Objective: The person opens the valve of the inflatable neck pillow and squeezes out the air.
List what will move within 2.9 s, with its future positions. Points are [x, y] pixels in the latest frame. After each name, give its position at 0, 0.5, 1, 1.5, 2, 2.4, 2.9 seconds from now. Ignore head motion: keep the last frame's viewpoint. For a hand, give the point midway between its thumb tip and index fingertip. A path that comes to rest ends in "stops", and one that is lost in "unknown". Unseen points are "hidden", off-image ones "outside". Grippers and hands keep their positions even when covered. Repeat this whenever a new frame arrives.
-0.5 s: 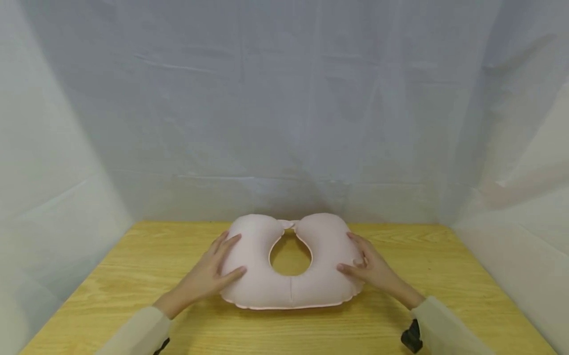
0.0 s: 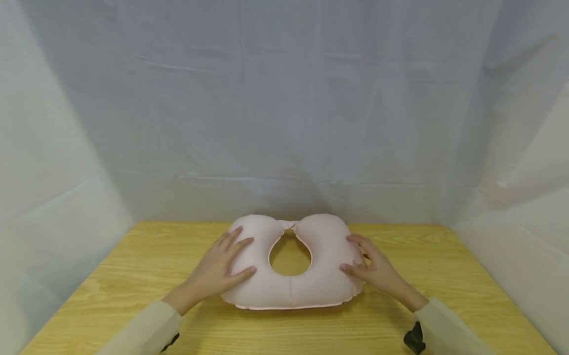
right hand: [336, 249] [340, 256] [346, 262] [348, 262] [350, 263] [352, 263] [356, 259]

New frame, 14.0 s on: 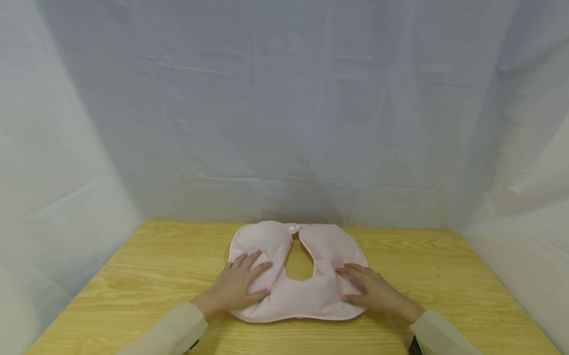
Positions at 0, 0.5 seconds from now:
left hand: [264, 272] [266, 260]

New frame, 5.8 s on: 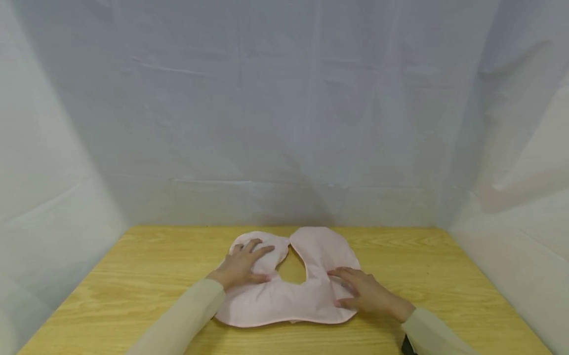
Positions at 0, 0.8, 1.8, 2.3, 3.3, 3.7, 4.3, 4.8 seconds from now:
left hand: [265, 259] [268, 265] [270, 262] [270, 261] [269, 274] stops

